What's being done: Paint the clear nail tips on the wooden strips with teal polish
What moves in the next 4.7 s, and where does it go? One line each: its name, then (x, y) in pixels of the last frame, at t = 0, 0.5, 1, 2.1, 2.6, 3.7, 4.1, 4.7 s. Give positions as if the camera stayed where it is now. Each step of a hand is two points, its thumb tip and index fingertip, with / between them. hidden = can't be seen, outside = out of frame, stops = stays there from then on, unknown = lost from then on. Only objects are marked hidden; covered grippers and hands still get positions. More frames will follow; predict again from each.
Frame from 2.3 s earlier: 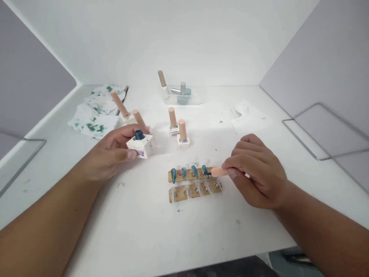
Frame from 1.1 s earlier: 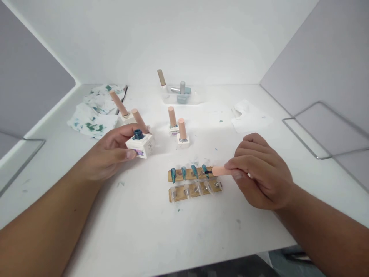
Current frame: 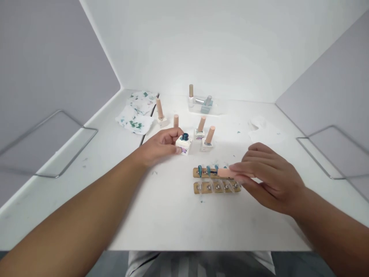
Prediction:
polish brush with peach cap: (227, 173) (209, 168) (211, 169) (211, 171) (211, 176) (214, 175) (215, 177) (214, 167)
right hand: (238, 177)/(233, 175) (217, 173)/(214, 172) (217, 171)/(215, 172) (220, 174)/(216, 174) (219, 179)/(216, 179) (224, 178)/(221, 178) (222, 177)/(221, 179) (223, 169)/(221, 171)

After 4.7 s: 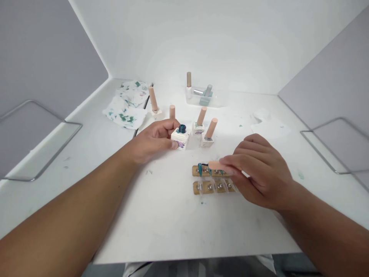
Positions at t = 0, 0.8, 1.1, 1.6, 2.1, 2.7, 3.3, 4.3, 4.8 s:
polish brush with peach cap: (217, 165) (216, 179) (212, 167) (211, 170) (211, 170) (213, 176) (211, 170) (217, 182) (211, 173)
right hand: (227, 168)/(225, 169) (227, 181)/(224, 182) (223, 171)/(220, 172) (221, 172)/(219, 173) (222, 173)/(217, 174) (228, 178)/(218, 180) (225, 174)/(218, 176) (230, 183)/(223, 185) (224, 176)/(220, 177)

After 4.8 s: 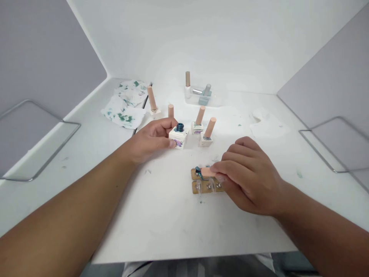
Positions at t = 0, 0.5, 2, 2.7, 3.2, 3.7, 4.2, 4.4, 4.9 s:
square white teal-polish bottle: (179, 135) (179, 136) (178, 136) (178, 136) (178, 136) (177, 138) (173, 139) stops
polish brush with peach cap: (209, 172) (210, 171) (214, 171) (213, 179) (234, 175) (260, 165) (261, 170) (259, 160) (257, 160)
left hand: (178, 144)/(183, 133) (178, 144)/(185, 132) (179, 143)/(183, 133) (178, 143)/(182, 133) (178, 144)/(182, 133) (176, 145)/(185, 133) (174, 141)/(179, 133) (176, 140)/(178, 133) (173, 141)/(175, 132)
right hand: (223, 175)/(218, 176) (224, 173)/(220, 174) (227, 172)/(223, 175) (223, 179)/(220, 182) (252, 175)/(246, 182) (275, 166)/(272, 172) (273, 168)/(268, 171) (272, 161)/(271, 165) (271, 163)/(269, 167)

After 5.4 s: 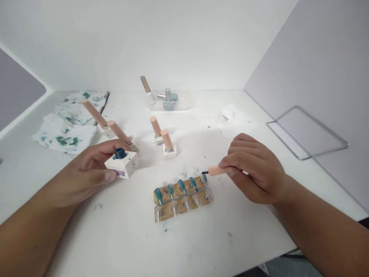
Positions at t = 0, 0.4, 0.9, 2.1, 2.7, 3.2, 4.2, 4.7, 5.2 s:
square white teal-polish bottle: (122, 164) (123, 163) (157, 168) (167, 178) (168, 180) (173, 179) (175, 179) (173, 177) (170, 178)
polish brush with peach cap: (217, 170) (224, 165) (223, 155) (213, 163) (212, 167) (206, 171) (207, 171) (212, 167) (215, 161)
left hand: (122, 168)/(132, 153) (121, 167)/(133, 151) (154, 184)/(162, 164) (170, 191)/(170, 171) (169, 192)/(174, 173) (172, 193)/(181, 175) (176, 195)/(183, 173) (175, 190)/(180, 172) (170, 191)/(179, 173)
right hand: (230, 169)/(228, 176) (238, 159)/(229, 160) (237, 154)/(220, 149) (223, 165)/(212, 158) (221, 167)/(210, 162) (215, 174)/(208, 170) (217, 172)/(212, 171) (221, 169)/(217, 168) (224, 160)/(221, 161)

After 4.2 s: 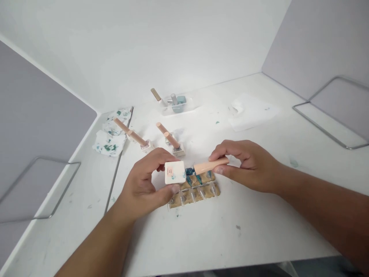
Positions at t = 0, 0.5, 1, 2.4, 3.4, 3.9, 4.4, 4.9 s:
polish brush with peach cap: (208, 165) (213, 162) (218, 156) (222, 156) (229, 163) (226, 161) (225, 161) (226, 168)
right hand: (217, 166)/(213, 165) (221, 163)/(218, 162) (227, 155)/(224, 155) (232, 157)/(229, 158) (237, 159)/(235, 163) (237, 159)/(235, 161) (236, 161)/(234, 163) (236, 164)/(233, 169)

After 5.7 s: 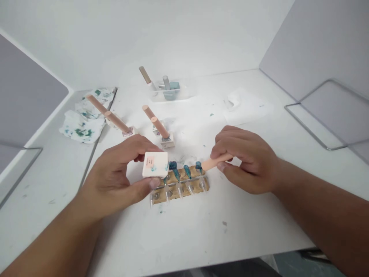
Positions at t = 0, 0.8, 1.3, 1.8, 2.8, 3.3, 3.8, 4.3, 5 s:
square white teal-polish bottle: (157, 164) (156, 166) (153, 168) (154, 167) (154, 168) (161, 155) (167, 154) (173, 155) (173, 154)
polish brush with peach cap: (214, 162) (210, 160) (208, 156) (212, 156) (209, 150) (208, 143) (209, 142) (202, 151) (201, 152)
left hand: (156, 177)/(165, 159) (156, 177)/(165, 159) (155, 178)/(161, 157) (154, 181)/(161, 158) (155, 180)/(162, 162) (161, 168)/(165, 153) (168, 164)/(170, 154) (175, 165)/(177, 153) (173, 163)/(174, 157)
right hand: (226, 162)/(222, 167) (221, 159)/(221, 165) (221, 155)/(217, 159) (221, 155)/(220, 160) (218, 151)/(217, 155) (216, 142)/(213, 139) (217, 140)/(213, 140) (209, 155)/(207, 150) (211, 157)/(208, 154)

